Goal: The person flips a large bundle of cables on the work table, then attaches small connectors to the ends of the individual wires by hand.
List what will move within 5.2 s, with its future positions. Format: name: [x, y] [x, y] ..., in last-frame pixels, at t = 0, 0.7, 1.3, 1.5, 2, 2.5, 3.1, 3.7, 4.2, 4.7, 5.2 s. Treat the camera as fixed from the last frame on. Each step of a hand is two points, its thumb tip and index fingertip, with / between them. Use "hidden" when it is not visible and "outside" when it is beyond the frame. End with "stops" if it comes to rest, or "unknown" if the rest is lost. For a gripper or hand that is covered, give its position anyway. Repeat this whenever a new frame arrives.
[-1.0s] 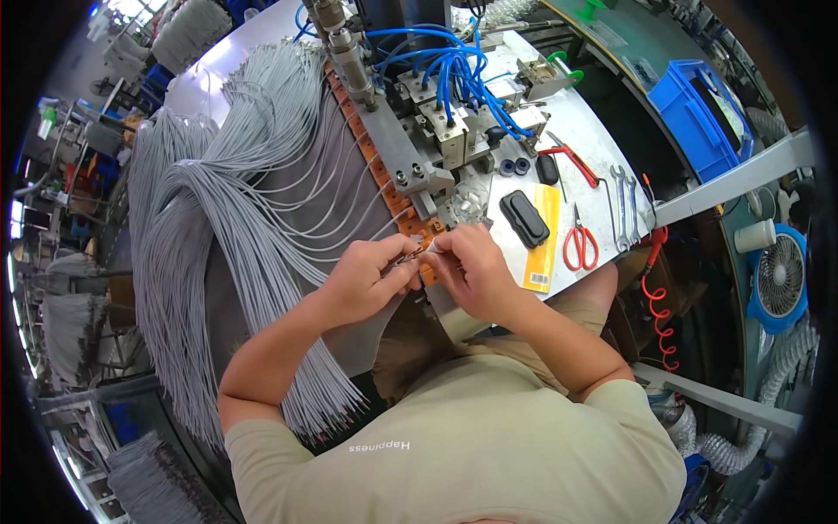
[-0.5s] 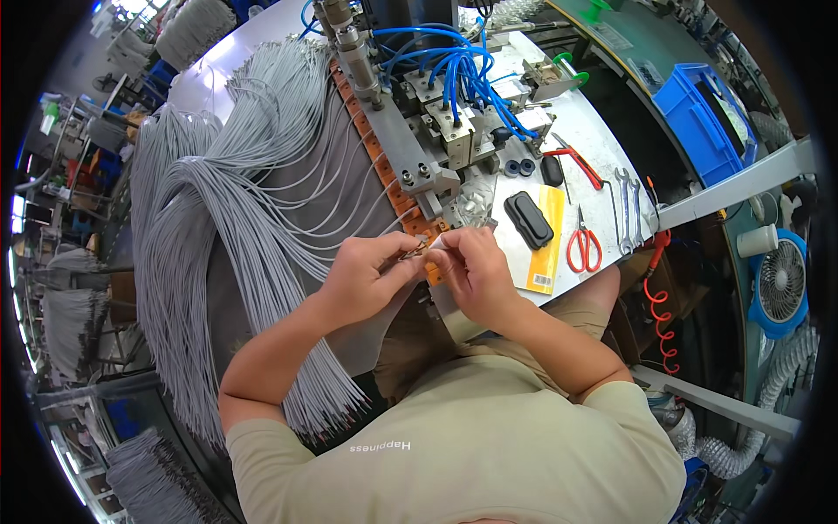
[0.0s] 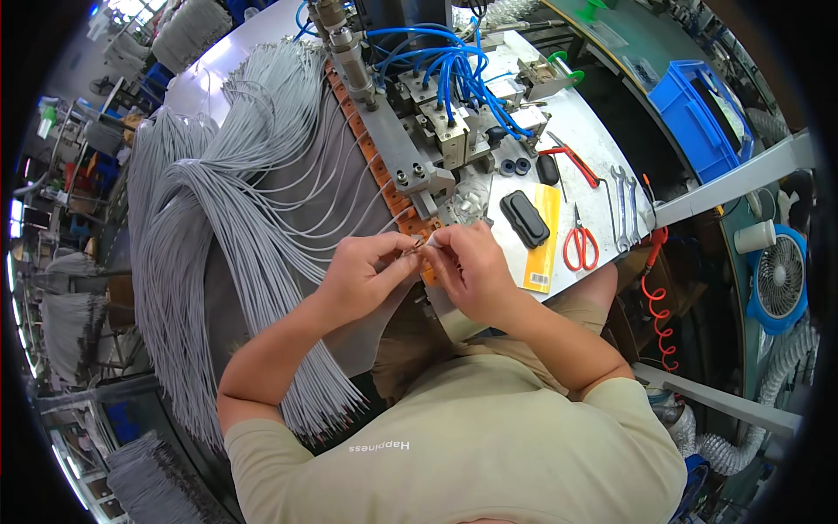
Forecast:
small clear connector: [428, 242] [446, 230] [446, 232] [446, 233] hidden hidden hidden hidden hidden hidden hidden
small clear connector: hidden hidden hidden hidden [465, 239] [432, 245] [428, 250] [447, 231] hidden hidden hidden
small clear connector: hidden hidden hidden hidden hidden hidden hidden hidden [477, 209] [431, 242] [427, 253]
right hand: [432, 246]/[441, 241] [450, 224]/[460, 230] [451, 225]/[459, 227] [450, 221]/[457, 225] [458, 249]/[462, 248] [434, 260]/[437, 249] [431, 253]/[439, 246] [451, 221]/[458, 229] [468, 221]/[472, 229] [435, 258]/[437, 246] [433, 261]/[436, 250]

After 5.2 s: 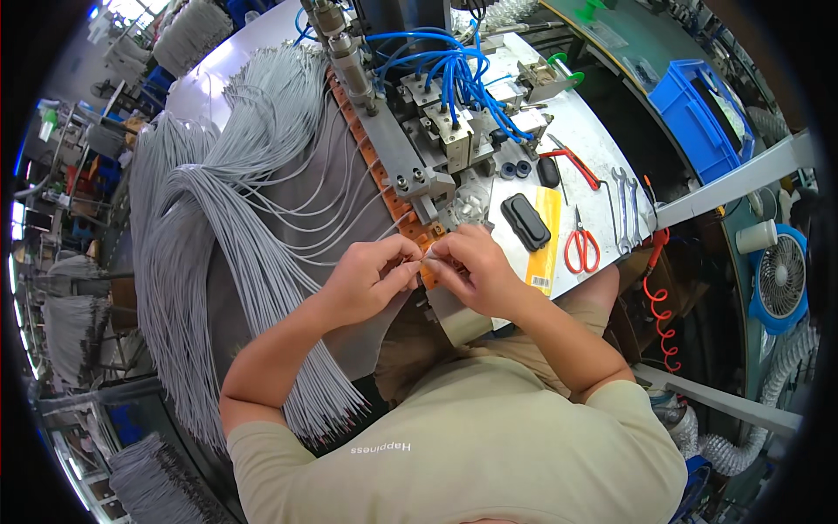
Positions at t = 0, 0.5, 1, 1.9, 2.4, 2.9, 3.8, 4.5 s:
small clear connector: [427, 257] [446, 231] hidden hidden hidden hidden hidden hidden
small clear connector: hidden hidden [472, 210] [432, 251] [439, 236] [446, 232] hidden hidden
left hand: [414, 267]/[420, 263] [413, 266]/[417, 253] [414, 263]/[417, 248] [415, 264]/[418, 258] [411, 254]/[420, 239] [415, 267]/[424, 252] [416, 261]/[419, 248] [415, 268]/[417, 261]
right hand: [433, 264]/[435, 253] [451, 223]/[458, 229] [462, 220]/[468, 229] [431, 265]/[432, 253] [443, 237]/[452, 235] [449, 220]/[456, 228] [435, 261]/[434, 253] [431, 259]/[441, 250]

